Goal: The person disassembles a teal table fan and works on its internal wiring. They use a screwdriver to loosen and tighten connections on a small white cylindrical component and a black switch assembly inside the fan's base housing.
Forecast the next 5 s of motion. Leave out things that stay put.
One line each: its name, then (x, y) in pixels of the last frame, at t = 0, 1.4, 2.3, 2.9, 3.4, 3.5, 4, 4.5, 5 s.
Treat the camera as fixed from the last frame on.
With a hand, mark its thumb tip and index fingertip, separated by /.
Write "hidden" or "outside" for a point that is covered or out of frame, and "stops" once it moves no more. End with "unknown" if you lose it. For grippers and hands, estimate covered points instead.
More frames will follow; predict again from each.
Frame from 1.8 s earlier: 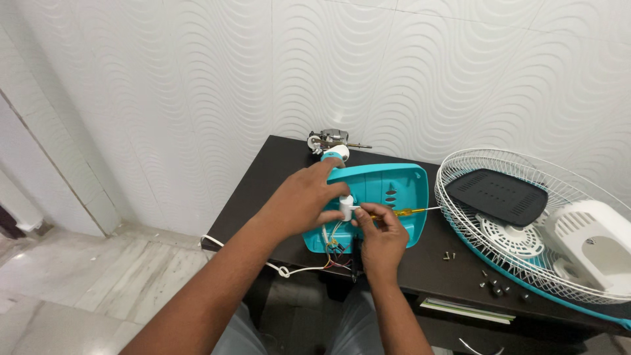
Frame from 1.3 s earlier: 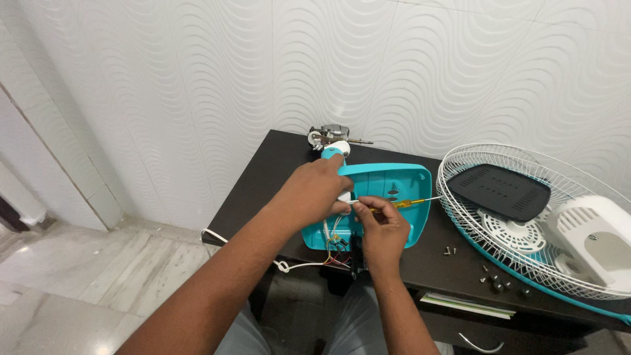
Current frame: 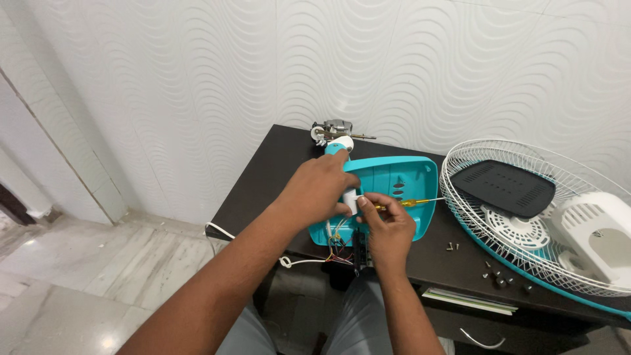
yellow screwdriver: (409, 202) (412, 211) (411, 210) (408, 198) (406, 197) (402, 194) (399, 183) (403, 192) (391, 225)
right hand: (362, 199)/(365, 195) (362, 202)/(368, 199) (360, 202)/(370, 198) (364, 198)/(372, 200) (363, 203)/(369, 201) (362, 203)/(368, 202) (364, 199)/(374, 201) (367, 204)/(370, 213) (391, 233)/(401, 226)

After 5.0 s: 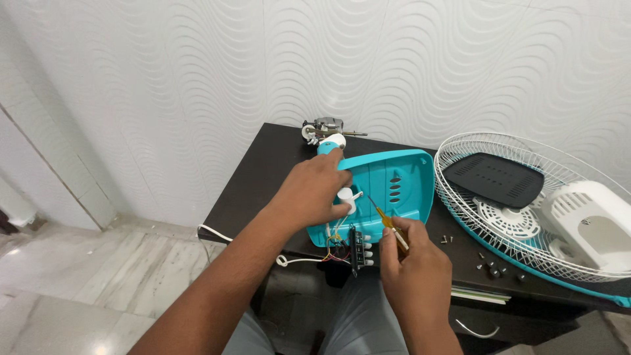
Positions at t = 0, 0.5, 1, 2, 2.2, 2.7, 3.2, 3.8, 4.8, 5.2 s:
yellow screwdriver: (386, 221) (382, 219) (380, 217) (383, 221) (381, 218) (382, 217) (380, 213) (377, 217) (382, 214) (372, 211)
left hand: (345, 211)/(343, 187) (345, 210)/(343, 184) (345, 208)/(343, 184) (348, 212)/(346, 185) (350, 215)/(351, 187) (350, 214)/(346, 190) (347, 211)/(343, 189) (350, 215)/(344, 190) (363, 198)/(359, 153) (381, 168)/(368, 168)
right hand: (387, 229)/(397, 222) (379, 235)/(385, 214) (381, 235)/(384, 215) (380, 232)/(392, 224) (378, 226)/(389, 225) (377, 227)/(391, 216) (376, 220)/(386, 217) (372, 231)/(385, 225) (380, 227)/(388, 214) (372, 229)/(380, 217)

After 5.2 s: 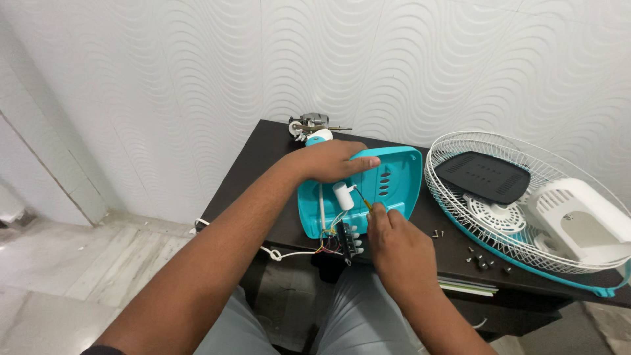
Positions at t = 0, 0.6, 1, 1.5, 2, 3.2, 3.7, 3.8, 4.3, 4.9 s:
right hand: (368, 221)/(376, 210) (369, 226)/(373, 207) (372, 213)/(367, 214) (363, 217)/(368, 202) (368, 212)/(377, 205) (369, 230)/(372, 206) (371, 216)/(380, 208) (366, 214)/(374, 203) (367, 209)/(364, 206) (365, 220)/(370, 214)

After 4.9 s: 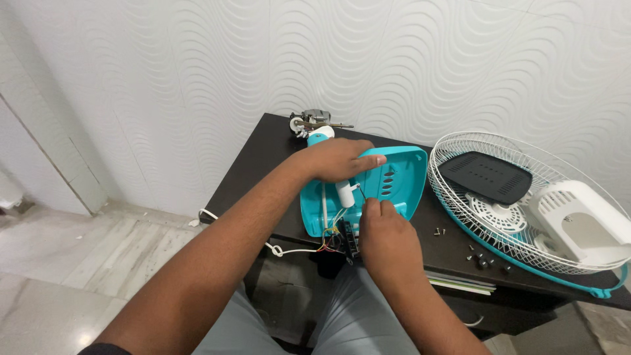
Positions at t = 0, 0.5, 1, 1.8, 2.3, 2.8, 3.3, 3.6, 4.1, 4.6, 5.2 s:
teal fan base housing: (365, 188) (364, 190) (366, 191) (366, 190) (364, 189) (369, 184) (356, 182) (351, 179) (345, 188) stops
yellow screwdriver: (364, 196) (366, 202) (366, 198) (367, 197) (366, 205) (368, 237) (390, 236) (397, 212) (389, 181) (384, 174) hidden
black switch assembly: (348, 239) (348, 239) (348, 239) (348, 239) (348, 239) (354, 228) (377, 215) (380, 188) (373, 162) (370, 162) (372, 171)
left hand: (381, 161)/(361, 162) (384, 162)/(365, 161) (384, 164)/(364, 163) (386, 164)/(365, 161) (382, 161)/(360, 165) (383, 154)/(368, 159) (347, 149)/(349, 152) (325, 153)/(330, 152) (320, 166)/(327, 161) stops
right hand: (367, 219)/(371, 213) (370, 210)/(370, 212) (370, 214)/(374, 204) (368, 211)/(372, 204) (365, 206)/(361, 207) (346, 241)/(363, 232) (374, 233)/(384, 220) (381, 210)/(388, 192) (377, 188)/(383, 170) (376, 182)/(384, 172) (384, 187)/(395, 188)

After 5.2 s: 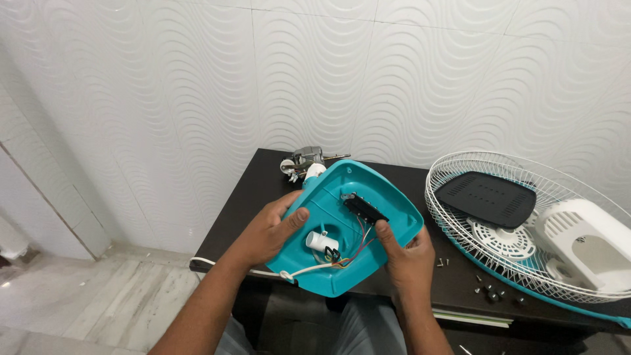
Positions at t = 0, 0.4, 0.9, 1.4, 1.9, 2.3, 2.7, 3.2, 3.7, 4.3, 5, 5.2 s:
teal fan base housing: (343, 229) (343, 228) (337, 228) (339, 234) (339, 236) (339, 239) (339, 241) (338, 241) (338, 240) (336, 246) (337, 241) (337, 233)
yellow screwdriver: hidden hidden hidden hidden hidden (414, 259) (396, 252) (372, 243) (376, 244) (386, 256) (402, 269) (448, 257)
black switch assembly: (364, 209) (359, 211) (351, 210) (357, 217) (359, 221) (360, 224) (360, 226) (359, 226) (357, 224) (362, 231) (366, 228) (365, 218)
left hand: (306, 209)/(319, 199) (308, 203)/(307, 169) (335, 220)/(348, 183) (338, 218)/(343, 198) (344, 220)/(357, 203) (342, 223)/(356, 206) (344, 225)/(357, 208) (343, 226)/(354, 207) (342, 225)/(360, 194) (351, 233)/(342, 197) (353, 227)/(352, 193) (353, 218)/(350, 181)
right hand: (379, 222)/(392, 220) (374, 227)/(385, 223) (364, 229)/(382, 224) (369, 234)/(378, 231) (368, 239)/(379, 232) (374, 247)/(427, 231) (354, 246)/(375, 234) (353, 239)/(367, 224) (354, 238)/(365, 227) (354, 244)/(384, 232) (373, 254)/(402, 243) (440, 255)/(441, 254)

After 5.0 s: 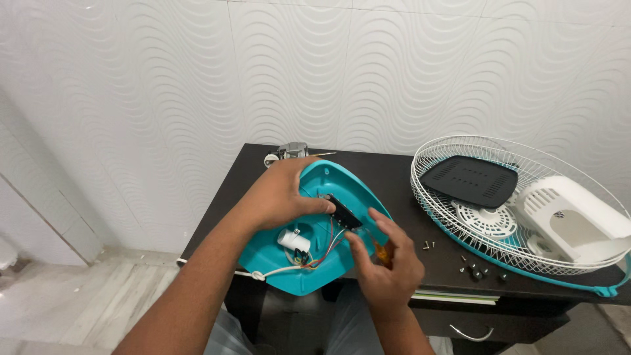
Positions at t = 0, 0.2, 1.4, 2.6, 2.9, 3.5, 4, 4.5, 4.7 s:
teal fan base housing: (315, 228) (316, 220) (313, 206) stops
yellow screwdriver: (381, 251) (429, 238) (386, 251) (386, 251) hidden hidden hidden hidden hidden
black switch assembly: (342, 212) (342, 203) (339, 187) stops
small metal screw: hidden hidden (467, 280) (378, 225) (354, 211) (348, 204) stops
left hand: (331, 212)/(329, 179) (330, 204)/(328, 167) (326, 189)/(318, 158) stops
right hand: (353, 238)/(381, 225) (421, 236)/(424, 235) (463, 287)/(470, 285) (413, 243)/(418, 237) (354, 215)/(358, 208) (351, 208)/(356, 204) (351, 207)/(355, 204) (347, 209)/(353, 204) (349, 212)/(354, 205)

